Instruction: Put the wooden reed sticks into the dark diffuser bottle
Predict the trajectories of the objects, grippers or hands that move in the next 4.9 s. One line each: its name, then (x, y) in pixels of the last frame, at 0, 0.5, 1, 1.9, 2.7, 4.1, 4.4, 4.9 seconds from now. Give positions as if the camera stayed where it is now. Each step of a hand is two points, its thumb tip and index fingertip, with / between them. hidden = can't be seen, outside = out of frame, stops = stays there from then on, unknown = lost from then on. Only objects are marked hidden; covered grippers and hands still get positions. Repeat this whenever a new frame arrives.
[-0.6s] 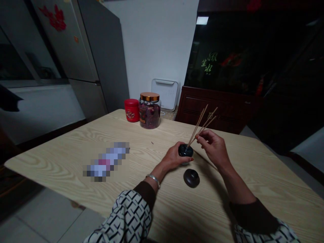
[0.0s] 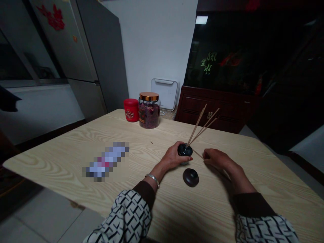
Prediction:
wooden reed stick: (201, 157) (203, 160) (204, 160) (226, 122) (206, 127) hidden hidden hidden
wooden reed stick: hidden hidden hidden (215, 170) (215, 170) (219, 121) (201, 127) hidden
left hand: (193, 159)/(186, 145) (193, 159)/(186, 145) (193, 159)/(186, 145) (193, 159)/(186, 145) (192, 159)/(186, 145) (192, 159)/(186, 145) (192, 159)/(186, 145) (191, 167)/(182, 137)
right hand: (207, 161)/(205, 159) (206, 162)/(204, 161) (206, 162)/(205, 161) (220, 124)/(223, 123) (211, 163)/(210, 163) (208, 129)/(211, 127) (193, 138)/(194, 139) (184, 157)/(186, 148)

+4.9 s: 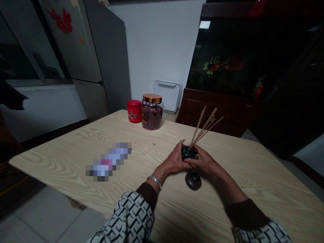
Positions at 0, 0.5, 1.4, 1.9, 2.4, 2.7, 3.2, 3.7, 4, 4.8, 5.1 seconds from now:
dark glass diffuser bottle: (188, 154) (189, 143) (200, 141) (200, 141) (200, 141) (191, 137) (189, 156) (188, 161) stops
round dark bottle cap: (193, 180) (193, 180) (193, 180) (193, 180) (193, 180) (193, 180) (193, 180) (193, 180) (193, 180) (207, 139) (193, 145)
bunch of wooden reed sticks: (204, 128) (203, 120) (217, 113) (217, 113) (217, 113) (203, 114) (206, 131) (227, 120) (216, 161) (218, 171) (218, 171)
left hand: (194, 170)/(184, 140) (189, 158)/(180, 139) (196, 121)/(196, 87) (192, 147)/(188, 103) (178, 134)/(177, 125) (184, 149)/(182, 145) (192, 166)/(187, 145) (194, 169)/(189, 151) stops
right hand: (186, 160)/(188, 151) (190, 144)/(190, 137) (283, 124)/(274, 85) (306, 151)/(284, 101) (215, 138)/(211, 132) (187, 135)/(192, 130) (186, 152)/(187, 144) (221, 126)/(221, 133) (220, 166)/(222, 166) (208, 143)/(210, 132) (191, 149)/(195, 143)

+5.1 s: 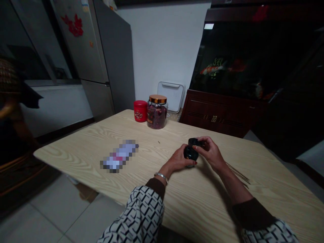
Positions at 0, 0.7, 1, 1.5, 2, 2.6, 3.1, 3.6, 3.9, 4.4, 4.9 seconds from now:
dark glass diffuser bottle: (191, 155) (190, 155) (190, 156) (190, 154) (190, 155) (190, 155) (190, 155) (190, 154) (191, 154) (190, 154) (196, 161)
round dark bottle cap: (196, 143) (195, 145) (192, 150) (194, 145) (194, 145) (195, 146) (195, 145) (194, 146) (195, 146) (194, 145) (198, 148)
left hand: (197, 164)/(192, 149) (196, 164)/(192, 148) (196, 164)/(192, 149) (197, 163)/(192, 148) (196, 164)/(191, 150) (197, 164)/(192, 149) (197, 164)/(192, 149) (198, 163)/(192, 149) (197, 164)/(192, 149) (196, 162)/(193, 147) (185, 144)/(176, 159)
right hand: (195, 146)/(199, 141) (190, 150)/(195, 140) (190, 154)/(188, 139) (193, 143)/(188, 138) (189, 146)/(197, 145) (194, 152)/(193, 141) (197, 149)/(199, 131) (200, 137)/(204, 132) (195, 150)/(191, 140) (193, 149)/(192, 141) (237, 143)/(229, 165)

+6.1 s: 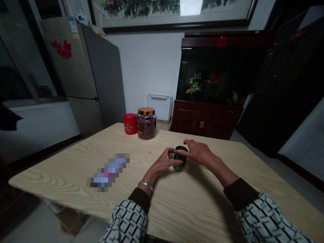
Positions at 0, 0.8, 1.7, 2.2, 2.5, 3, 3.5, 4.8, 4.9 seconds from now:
round dark bottle cap: (181, 151) (181, 151) (195, 146) (187, 181) stops
wooden reed stick: hidden hidden hidden hidden hidden (209, 160) (211, 149) (191, 136) (191, 136)
left hand: (181, 162)/(175, 151) (185, 165)/(181, 155) stops
right hand: (177, 150)/(184, 146) (182, 161)/(173, 142) (192, 149)/(196, 142) (184, 187)/(188, 175) (207, 164)/(206, 165) (208, 167)/(208, 168) (211, 151)/(210, 148) (208, 156)/(208, 157) (208, 160)/(207, 160)

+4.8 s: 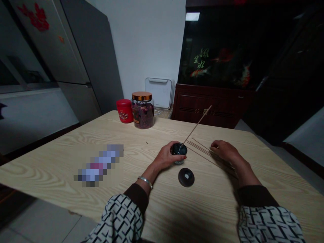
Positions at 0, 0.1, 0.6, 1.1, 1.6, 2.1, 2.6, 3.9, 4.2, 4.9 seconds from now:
wooden reed stick: (210, 151) (210, 151) (211, 146) (213, 118) (193, 124) (194, 124) (194, 124) hidden hidden hidden
wooden reed stick: hidden hidden hidden hidden hidden (208, 152) (209, 154) (195, 128) stops
right hand: (212, 148)/(212, 148) (211, 152)/(211, 151) (212, 145)/(211, 146) (206, 123)/(210, 123) (188, 137)/(190, 138) (210, 155)/(211, 154) (210, 154)/(209, 153) (203, 138)/(203, 141) (209, 155)/(208, 154) unknown

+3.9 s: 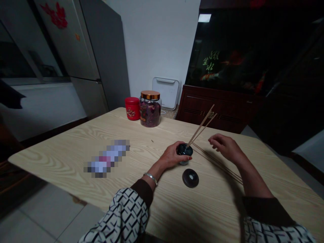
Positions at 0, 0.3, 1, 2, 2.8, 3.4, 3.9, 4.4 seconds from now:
wooden reed stick: (215, 161) (212, 158) hidden (205, 127) (205, 127) hidden hidden hidden
wooden reed stick: hidden hidden (216, 162) (216, 162) (226, 124) (214, 123) (203, 126) hidden
wooden reed stick: hidden hidden hidden hidden (217, 169) (217, 169) (217, 169) (211, 161)
right hand: (209, 141)/(209, 143) (214, 158)/(212, 157) unknown

